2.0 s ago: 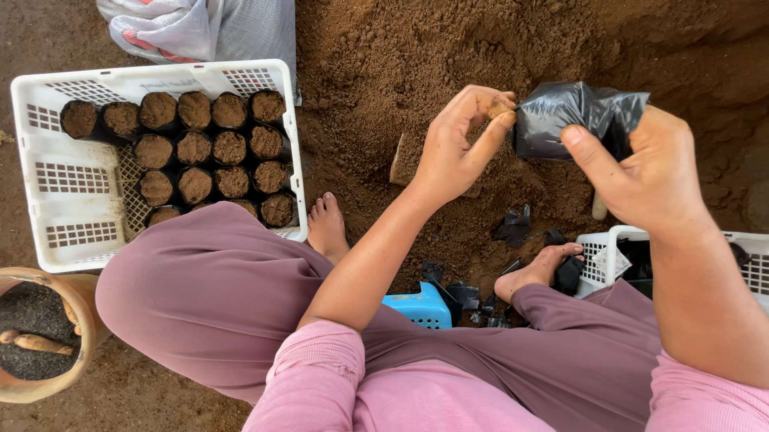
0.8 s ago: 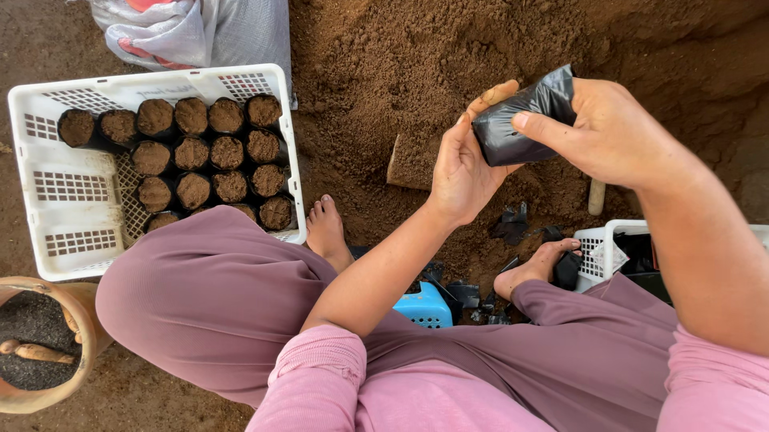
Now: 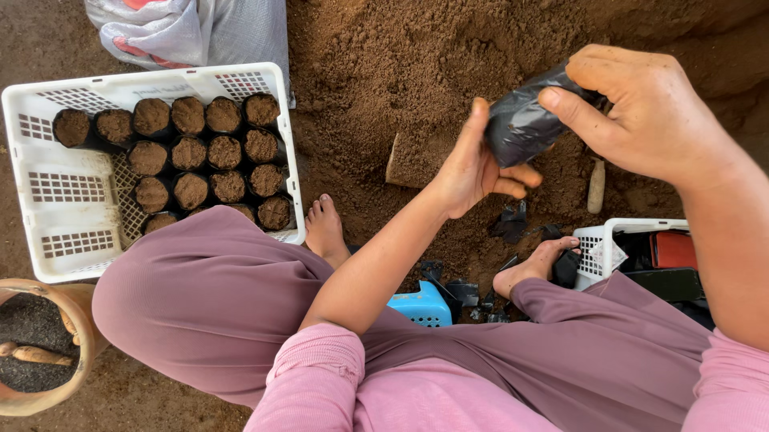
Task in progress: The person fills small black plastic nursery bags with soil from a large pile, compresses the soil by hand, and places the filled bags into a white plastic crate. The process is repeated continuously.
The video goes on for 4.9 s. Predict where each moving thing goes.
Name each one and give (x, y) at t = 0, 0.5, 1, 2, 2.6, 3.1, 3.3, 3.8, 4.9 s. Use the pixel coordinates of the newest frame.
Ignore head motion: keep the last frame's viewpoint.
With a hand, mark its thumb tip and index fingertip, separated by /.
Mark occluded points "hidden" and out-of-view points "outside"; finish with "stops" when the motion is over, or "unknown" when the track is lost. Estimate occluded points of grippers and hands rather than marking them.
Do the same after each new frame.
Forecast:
black plastic nursery bag: (535, 118) (522, 123) (542, 152) (442, 161) (445, 151) (432, 151) stops
left hand: (476, 102)/(541, 125) (476, 99)/(536, 141) (504, 188)/(501, 161) (427, 70)/(396, 56) (469, 139)/(467, 133) (425, 140)/(441, 129) (426, 140)/(439, 133) (427, 140)/(440, 127) (423, 145)/(433, 122)
right hand: (548, 101)/(573, 90) (533, 115)/(550, 96) (571, 132)/(575, 127) (503, 83)/(515, 84) (545, 93)/(521, 82) (499, 64)/(479, 56) (494, 69)/(477, 73) (485, 73)/(477, 78) (469, 166)/(461, 154)

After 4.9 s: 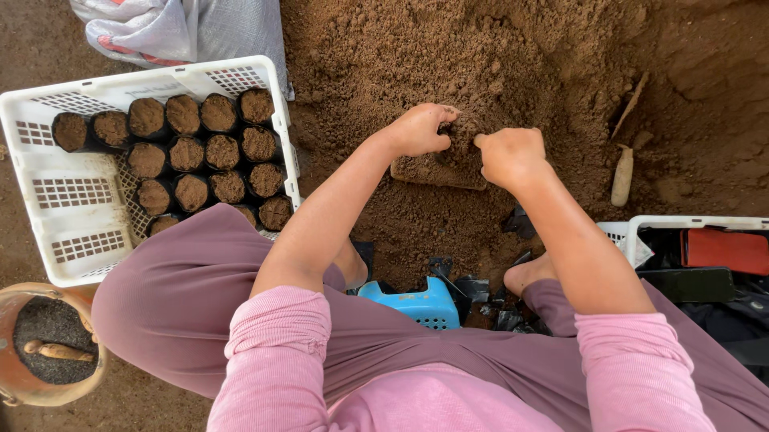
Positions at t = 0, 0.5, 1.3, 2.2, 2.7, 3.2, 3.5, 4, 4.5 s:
black plastic nursery bag: (461, 140) (460, 139) (460, 141) (454, 148) (450, 149) (455, 142) (461, 137) (469, 127) (449, 145)
left hand: (442, 142)/(453, 114) (440, 139)/(453, 113) (448, 151)/(429, 170) (442, 161)/(450, 179) (441, 152)/(436, 159) (434, 145)/(433, 159) (445, 133)/(431, 141) (449, 117)/(440, 127) (430, 123)/(428, 139)
right hand: (492, 163)/(484, 149) (488, 167)/(484, 135) (490, 172)/(475, 147) (493, 171)/(470, 159) (467, 177)/(454, 158) (457, 181)/(455, 155) (474, 141)/(487, 151) (497, 124)/(502, 144) (501, 105)/(502, 112)

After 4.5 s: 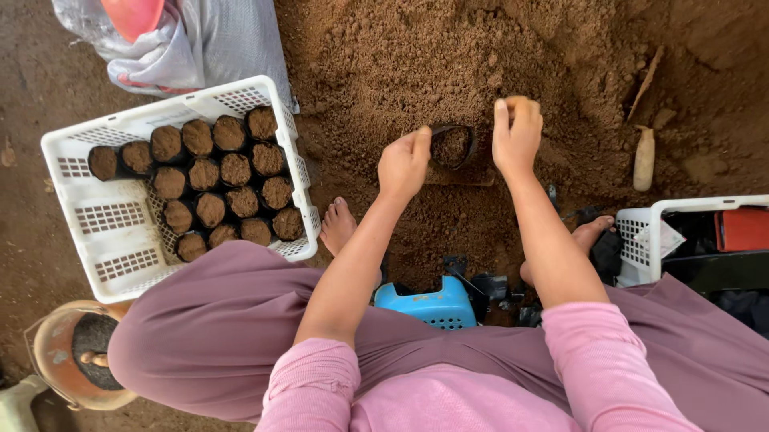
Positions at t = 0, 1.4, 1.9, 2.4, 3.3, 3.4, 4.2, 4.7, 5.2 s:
black plastic nursery bag: (451, 146) (431, 147) (450, 144) (453, 140) (457, 123) (456, 111) (506, 117) (483, 113) (479, 129)
left hand: (423, 130)/(424, 146) (417, 137)/(409, 141) (428, 142)/(423, 139) (426, 142)/(423, 144) (420, 125)/(420, 124) (394, 111)/(410, 87) (436, 141)/(446, 83) (424, 167)/(415, 90) (430, 171)/(440, 93)
right hand: (499, 101)/(501, 108) (434, 149)/(441, 149) (469, 138)/(475, 145) (476, 141)/(483, 151) (499, 112)/(486, 105) (509, 84)/(491, 78) (547, 161)/(496, 115) (458, 193)/(548, 108) (469, 211)/(531, 120)

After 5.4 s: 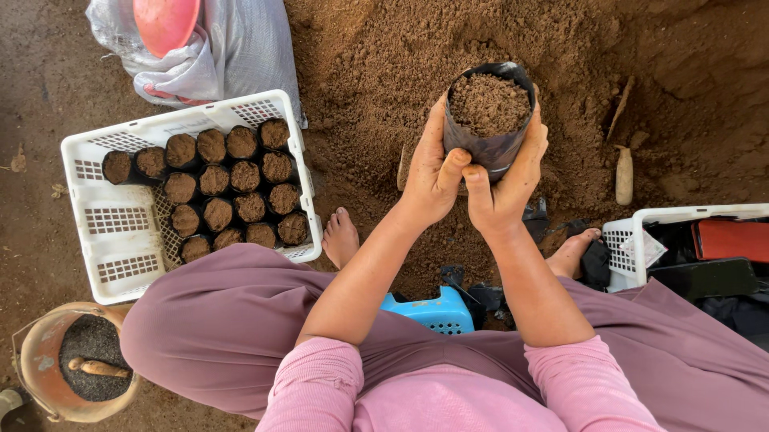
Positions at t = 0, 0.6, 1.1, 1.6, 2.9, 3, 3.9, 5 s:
black plastic nursery bag: (489, 118) (459, 151) (442, 161) (444, 157) (447, 158) (448, 156) (432, 165) (439, 162)
left hand: (462, 155)/(454, 84) (419, 141)/(449, 127) (423, 132)/(430, 130) (430, 156)/(421, 162) (439, 162)/(444, 149) (440, 164)/(445, 146) (409, 165)/(407, 171) (422, 164)/(418, 167)
right hand: (468, 171)/(536, 103) (519, 143)/(471, 136) (496, 137)/(478, 136) (463, 154)/(469, 163) (513, 120)/(505, 121) (512, 120)/(503, 131) (445, 157)/(442, 135) (460, 155)/(470, 172)

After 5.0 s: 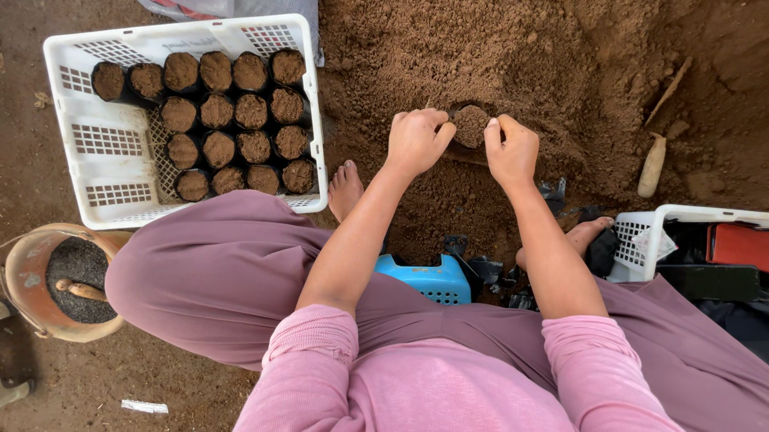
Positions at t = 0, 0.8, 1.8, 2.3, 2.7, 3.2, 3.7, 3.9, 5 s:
black plastic nursery bag: (470, 127) (481, 121) (397, 105) (137, 163) (46, 208) (119, 214) (150, 201) (144, 205) (71, 229)
left hand: (449, 127)/(444, 129) (461, 104)/(451, 113) (390, 54)/(422, 37) (140, 111)/(184, 93) (90, 183)/(108, 192) (129, 215)/(145, 219) (152, 204)/(162, 203) (145, 206)/(161, 209) (115, 193)/(135, 188)
right hand: (493, 121)/(501, 142) (519, 106)/(505, 105) (403, 104)/outside (187, 164)/(136, 75) (113, 203)/(34, 159) (188, 160)/(173, 113) (369, 148)/(369, 125) (376, 156)/(375, 135) (410, 137)/(404, 129)

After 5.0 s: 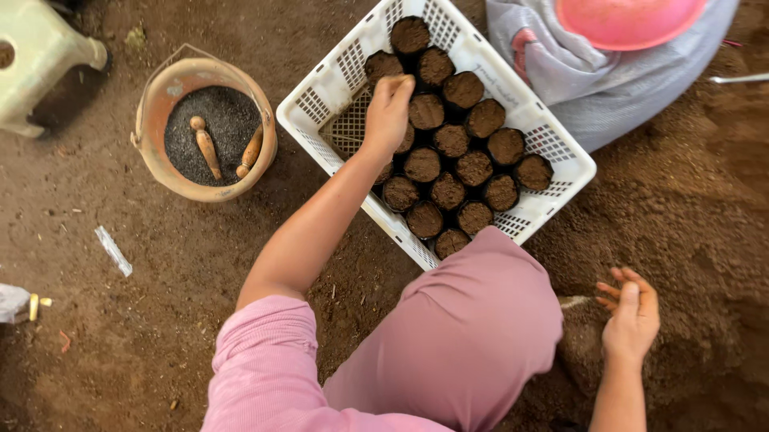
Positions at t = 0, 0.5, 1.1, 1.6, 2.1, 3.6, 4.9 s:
black plastic nursery bag: (383, 72) (481, 60) stops
black plastic nursery bag: hidden hidden (637, 401) (669, 358) (680, 323) (717, 347) (745, 349)
right hand: (633, 285)/(627, 272) outside (624, 393)/(657, 406) (686, 364)/(688, 360) (704, 359)/(725, 363) (734, 372)/(766, 373) (742, 377)/outside

